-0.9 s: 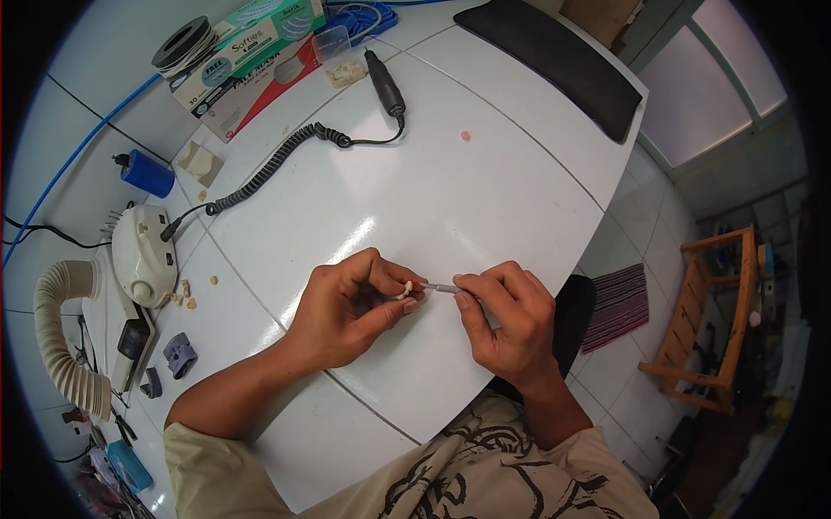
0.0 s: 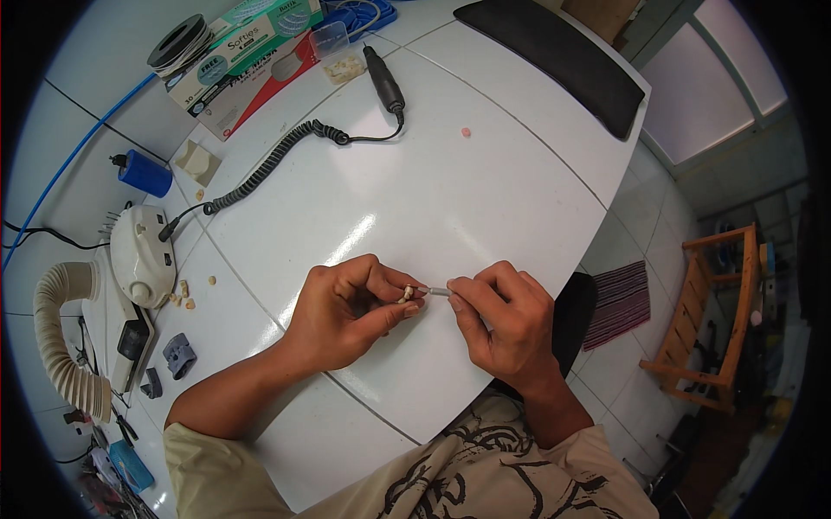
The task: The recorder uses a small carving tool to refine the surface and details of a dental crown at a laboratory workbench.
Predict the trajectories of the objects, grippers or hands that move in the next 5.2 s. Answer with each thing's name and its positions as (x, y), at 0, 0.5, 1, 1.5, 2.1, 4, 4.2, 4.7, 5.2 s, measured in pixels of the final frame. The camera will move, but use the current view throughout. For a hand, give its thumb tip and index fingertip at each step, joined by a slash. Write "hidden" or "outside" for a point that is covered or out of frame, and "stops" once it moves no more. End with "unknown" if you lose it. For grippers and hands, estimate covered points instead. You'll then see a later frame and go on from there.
left hand: (407, 307)/(392, 308) (408, 308)/(396, 308) (410, 309)/(395, 308) (411, 308)/(396, 308) (410, 305)/(395, 307) (413, 307)/(409, 284) stops

